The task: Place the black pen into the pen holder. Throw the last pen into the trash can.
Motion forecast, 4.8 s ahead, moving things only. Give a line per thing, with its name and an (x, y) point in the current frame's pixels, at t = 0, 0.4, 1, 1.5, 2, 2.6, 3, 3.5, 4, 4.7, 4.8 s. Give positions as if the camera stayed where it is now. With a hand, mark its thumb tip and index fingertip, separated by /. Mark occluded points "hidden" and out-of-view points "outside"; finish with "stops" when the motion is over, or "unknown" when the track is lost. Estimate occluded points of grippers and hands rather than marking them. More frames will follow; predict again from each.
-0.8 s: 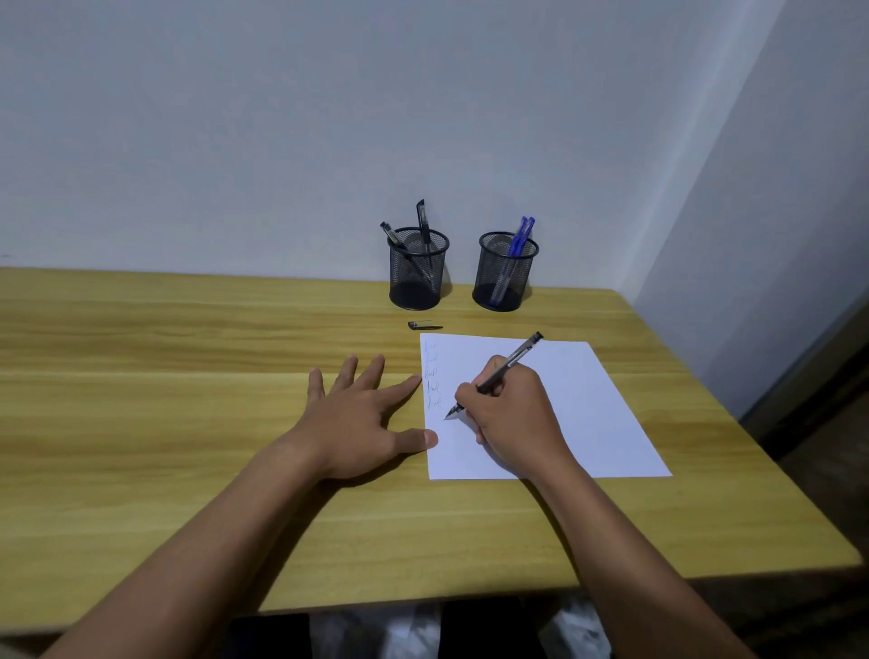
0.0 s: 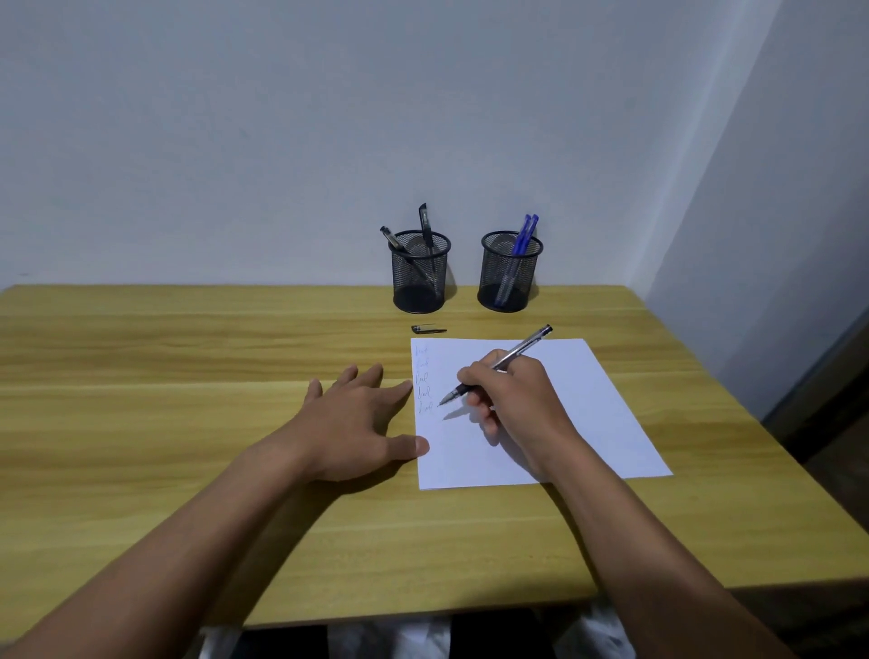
black pen: (497, 364) (526, 312) (529, 283) (552, 244) (557, 231) (542, 239) (539, 249) (594, 276) (773, 322) outside outside
pen cap with black clip: (428, 330) (428, 330) (438, 295) (461, 259) (462, 241) (467, 244) (463, 251) (546, 267) (719, 296) outside outside
left hand: (429, 438)/(418, 371) (418, 314)/(409, 322) (426, 295)/(433, 292) (448, 254)/(457, 250) (446, 241)/(452, 235) (456, 241)/(457, 234) (451, 253)/(453, 248) (535, 265)/(537, 260) (705, 296)/(680, 276) (846, 511)/(795, 440) (844, 512)/(794, 442)
right hand: (460, 373)/(469, 382) (495, 312)/(486, 318) (499, 281)/(500, 279) (518, 239)/(521, 239) (523, 225)/(524, 225) (503, 233)/(503, 232) (510, 244)/(508, 241) (600, 274)/(592, 269) (792, 328)/(781, 328) outside outside

